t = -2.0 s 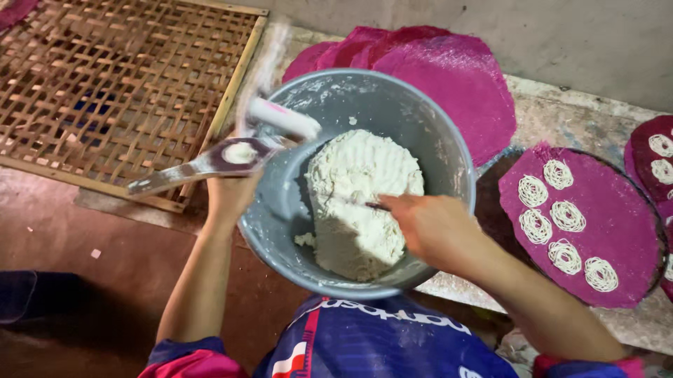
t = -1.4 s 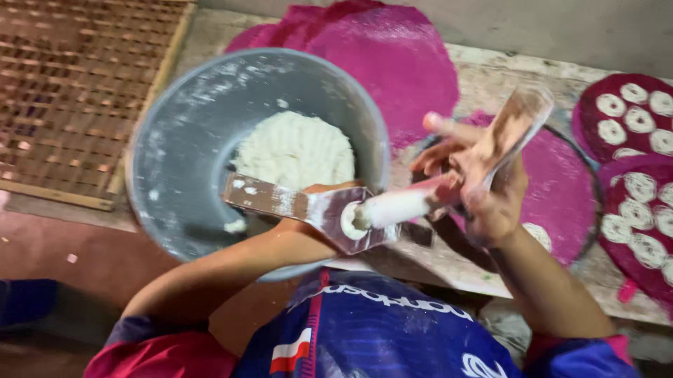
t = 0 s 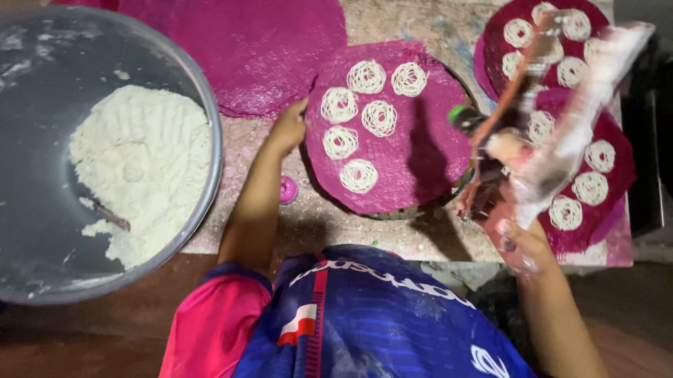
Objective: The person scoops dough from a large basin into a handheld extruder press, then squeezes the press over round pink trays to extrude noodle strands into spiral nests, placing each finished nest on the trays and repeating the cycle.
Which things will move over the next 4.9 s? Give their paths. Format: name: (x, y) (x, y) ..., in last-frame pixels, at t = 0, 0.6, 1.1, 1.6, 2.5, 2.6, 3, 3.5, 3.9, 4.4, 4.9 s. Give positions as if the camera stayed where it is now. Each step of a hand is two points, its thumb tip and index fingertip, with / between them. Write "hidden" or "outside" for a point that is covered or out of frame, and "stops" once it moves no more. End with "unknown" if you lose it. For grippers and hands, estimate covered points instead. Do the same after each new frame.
wooden noodle extruder press: (531, 152) (451, 185) (442, 171) (445, 159) (447, 163) (445, 164) (442, 127) (448, 125) (459, 117) (513, 117) (542, 147)
left hand: (314, 118)/(317, 91) (389, 102)/(418, 86) (372, 89)/(384, 92) (376, 79)/(390, 85) (365, 87)/(407, 82) (370, 76)/(421, 63) (376, 52)/(393, 59) (381, 54)/(397, 60) (406, 76)/(427, 104) (394, 157)/(403, 154) (394, 167)/(402, 162)
right hand: (500, 221)/(481, 183) (500, 207)/(453, 217) (479, 195)/(464, 232) (480, 186)/(473, 223) (491, 189)/(455, 203) (487, 186)/(453, 199) (478, 152)/(466, 191) (482, 148)/(479, 188) (491, 142)/(481, 170) (537, 161)/(492, 165) (563, 206)/(509, 172)

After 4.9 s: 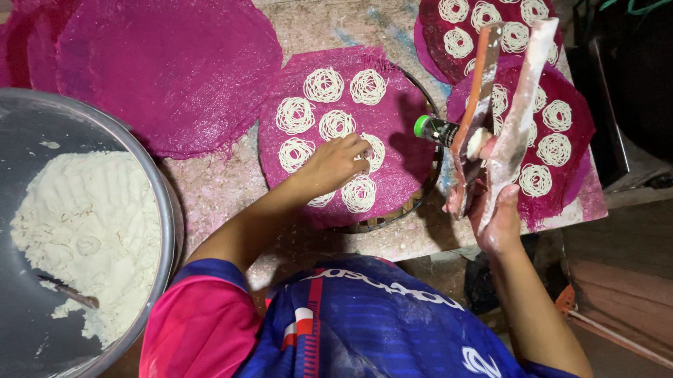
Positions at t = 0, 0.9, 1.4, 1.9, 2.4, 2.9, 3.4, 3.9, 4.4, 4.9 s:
wooden noodle extruder press: (492, 131) (441, 151) (429, 139) (438, 134) (457, 122) (408, 88) (407, 89) (424, 76) (485, 82) (564, 153)
left hand: (358, 174)/(364, 168) (354, 68)/(378, 87) (348, 63)/(370, 85) (372, 77)/(397, 84) (389, 146)/(394, 128) (327, 17)/(349, 42) (327, 25)/(349, 44) (370, 45)/(395, 67) (294, 89)/(293, 75) (226, 111)/(217, 106)
right hand: (522, 189)/(468, 159) (474, 168)/(465, 204) (461, 163)/(460, 185) (472, 159)/(468, 179) (485, 149)/(470, 163) (439, 107)/(443, 129) (439, 103)/(443, 125) (453, 98)/(455, 101) (495, 123)/(481, 135) (567, 203)/(527, 184)

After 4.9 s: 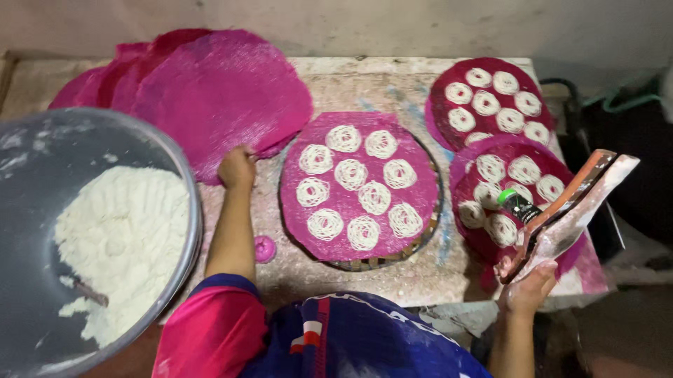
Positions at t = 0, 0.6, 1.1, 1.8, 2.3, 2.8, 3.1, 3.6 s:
wooden noodle extruder press: (555, 218) (580, 257) (556, 235) (189, 373) (92, 288) outside outside outside
metal dough spoon: (86, 290) (86, 290) (86, 290) (86, 290) (86, 290) (86, 290) (86, 290) (59, 290)
round pink mesh mat: (223, 103) (312, 93) (366, 181) (370, 178) stops
left hand: (257, 151)/(251, 146) (328, 117)/(326, 106) (396, 254)/(388, 232) outside/(218, 354) (79, 310)/(108, 306) (22, 285)/outside outside outside
right hand: (559, 264)/(523, 245) (573, 302)/(544, 272) (552, 290)/(522, 267) (240, 366)/(251, 329) (140, 234)/(107, 235) outside outside (80, 289)/(76, 279)

